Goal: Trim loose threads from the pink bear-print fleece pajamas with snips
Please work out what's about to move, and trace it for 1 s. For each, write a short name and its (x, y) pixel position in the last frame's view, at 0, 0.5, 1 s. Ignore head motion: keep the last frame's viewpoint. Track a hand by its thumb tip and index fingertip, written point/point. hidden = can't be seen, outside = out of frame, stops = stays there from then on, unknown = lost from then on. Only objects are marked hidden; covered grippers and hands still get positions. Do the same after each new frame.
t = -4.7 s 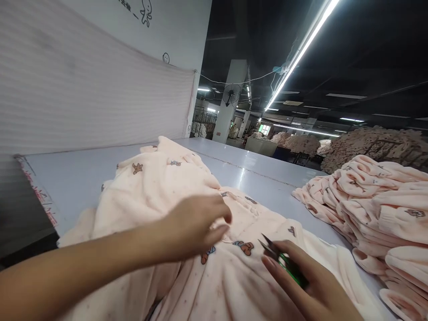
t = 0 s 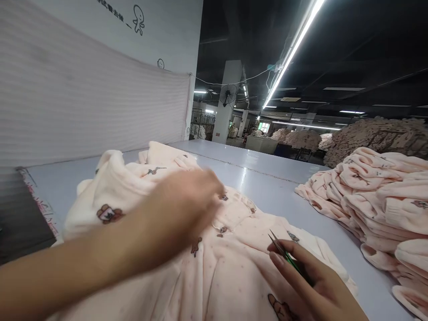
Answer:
green-handled thread snips: (288, 257) (249, 239) (245, 240)
pink bear-print fleece pajama garment: (227, 267) (229, 254) (227, 253)
left hand: (206, 196)/(207, 193) (226, 236)/(226, 239) (229, 233)/(229, 237)
right hand: (273, 260)/(269, 256) (241, 237)/(252, 253) (239, 236)/(248, 253)

